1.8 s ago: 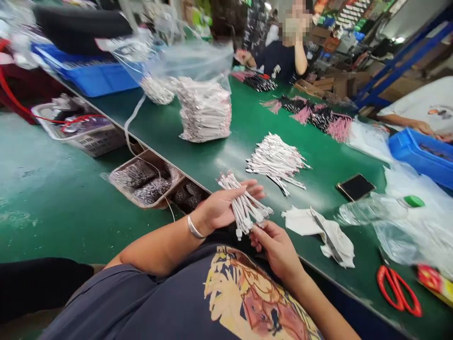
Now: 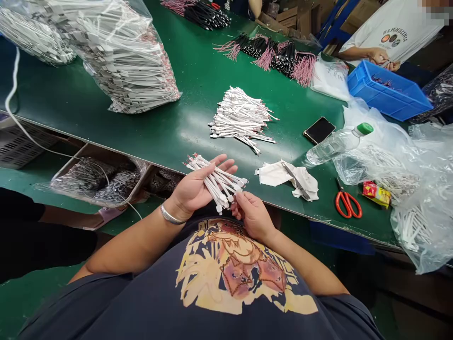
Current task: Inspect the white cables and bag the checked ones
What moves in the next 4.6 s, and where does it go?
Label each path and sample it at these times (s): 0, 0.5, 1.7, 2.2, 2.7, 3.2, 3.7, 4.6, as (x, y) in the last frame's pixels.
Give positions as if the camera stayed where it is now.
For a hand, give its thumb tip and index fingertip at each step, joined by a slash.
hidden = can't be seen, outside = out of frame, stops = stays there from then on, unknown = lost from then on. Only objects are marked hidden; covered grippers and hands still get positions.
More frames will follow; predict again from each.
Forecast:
handful of white cables: (216, 181) (218, 181) (221, 179) (215, 181) (214, 181) (211, 161) (209, 150) (239, 187)
left hand: (216, 165)/(225, 155) (220, 165)/(229, 154) (221, 163)/(231, 154) (213, 164)/(223, 154) (214, 165)/(224, 156) (209, 149)/(218, 137) (209, 138)/(220, 126) (246, 209)/(265, 205)
right hand: (236, 194)/(232, 202) (236, 195)/(234, 195) (229, 200)/(227, 202) (218, 208)/(214, 208) (221, 212)/(218, 216) (229, 218)/(224, 219) (229, 221)/(230, 226) (251, 205)/(224, 215)

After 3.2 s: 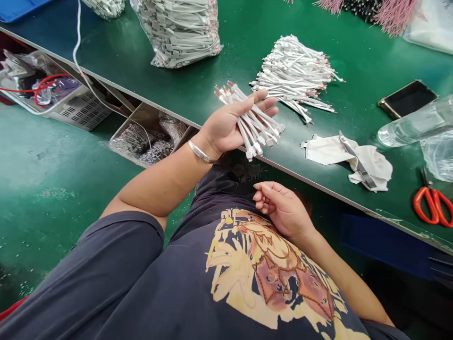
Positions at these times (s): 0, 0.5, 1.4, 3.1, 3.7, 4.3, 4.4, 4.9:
handful of white cables: (250, 119) (251, 104) (280, 155) (304, 168) (298, 175) (292, 176) (292, 176) (288, 175)
left hand: (252, 100)/(263, 89) (255, 85)/(270, 71) (284, 180)/(312, 179) (306, 181)/(300, 184) (295, 174)/(288, 181) (297, 178)/(290, 186) (299, 176)/(292, 185) (296, 176)/(290, 179)
right hand: (263, 186)/(256, 187) (256, 194)/(256, 200) (294, 176)/(256, 184) (279, 185)/(280, 195) (281, 186)/(266, 188) (280, 189)/(265, 189) (280, 189)/(265, 191) (287, 186)/(268, 191)

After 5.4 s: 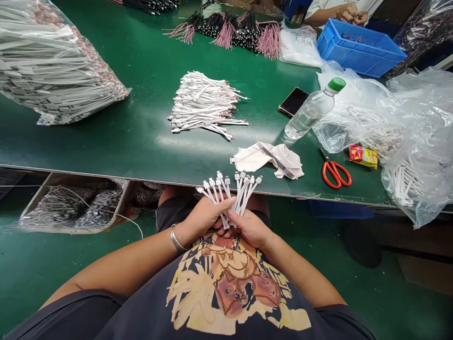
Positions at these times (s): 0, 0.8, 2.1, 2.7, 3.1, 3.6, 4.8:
handful of white cables: (229, 196) (228, 198) (228, 195) (227, 197) (228, 197) (228, 198) (199, 196)
slim metal hand tool: (276, 160) (276, 160) (276, 160) (276, 160) (276, 160) (276, 160) (265, 145)
left hand: (235, 200)/(236, 209) (235, 199)/(238, 204) (235, 198)/(236, 202) (234, 202)/(236, 200) (231, 199)/(237, 201) (239, 196)/(247, 201) (215, 183)/(221, 187)
right hand: (228, 211)/(217, 222) (231, 210)/(217, 226) (226, 215)/(216, 222) (227, 217)/(215, 221) (228, 218)/(215, 222) (222, 221)/(212, 237) (265, 147)/(266, 150)

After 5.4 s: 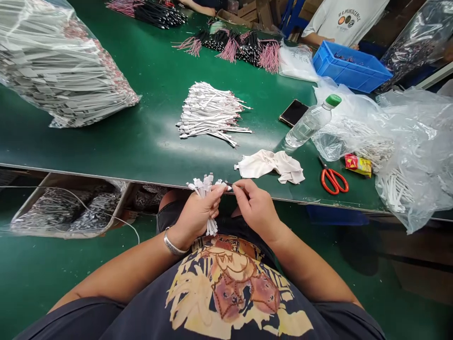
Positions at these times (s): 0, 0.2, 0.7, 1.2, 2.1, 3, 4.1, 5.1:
handful of white cables: (209, 199) (209, 199) (210, 198) (210, 198) (207, 200) (210, 199) (197, 194) hidden
slim metal hand tool: (231, 188) (231, 188) (233, 190) (230, 190) (231, 189) (229, 194) (288, 185) (288, 185)
left hand: (225, 187)/(227, 191) (226, 187)/(224, 193) (226, 187)/(225, 194) (226, 187)/(225, 193) (222, 188)/(226, 192) (224, 189)/(227, 192) (208, 186)/(216, 190) unknown
right hand: (236, 189)/(233, 189) (236, 188)/(234, 190) (236, 189)/(241, 199) (232, 192)/(237, 200) (235, 188)/(237, 195) (231, 195)/(235, 205) (207, 213)/(201, 189) (209, 185)/(204, 171)

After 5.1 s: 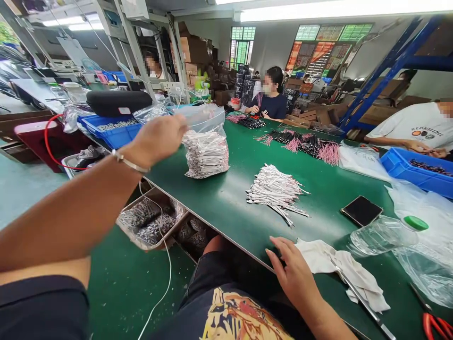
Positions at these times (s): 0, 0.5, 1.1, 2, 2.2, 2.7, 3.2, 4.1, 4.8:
large zip bag of white cables: (206, 146) (206, 146) (204, 146) (204, 142) (206, 143) (215, 163) (214, 168) (215, 167) (219, 166)
left hand: (190, 132)/(182, 134) (206, 117)/(200, 115) (198, 128)/(186, 126) (203, 108)/(190, 109) (202, 107)/(195, 111) unknown
right hand: (270, 253)/(269, 238) (270, 254)/(267, 247) (270, 254)/(266, 248) (271, 255)/(267, 250) (280, 242)/(275, 242) (252, 129)/(254, 126) (239, 123)/(241, 126) (248, 129)/(252, 131) (232, 126)/(240, 112)

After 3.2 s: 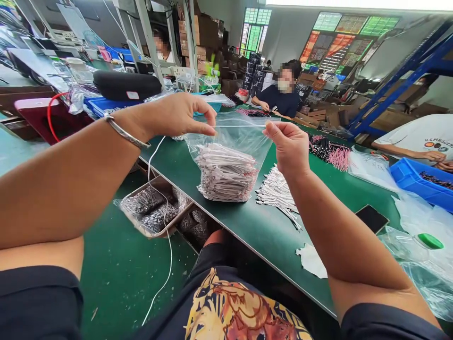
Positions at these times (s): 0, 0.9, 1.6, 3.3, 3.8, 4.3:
left hand: (215, 134)/(212, 130) (189, 126)/(188, 114) (190, 125)/(189, 127) (186, 132)/(180, 133) unknown
right hand: (267, 123)/(268, 126) (275, 130)/(278, 133) (261, 126)/(269, 111) unknown

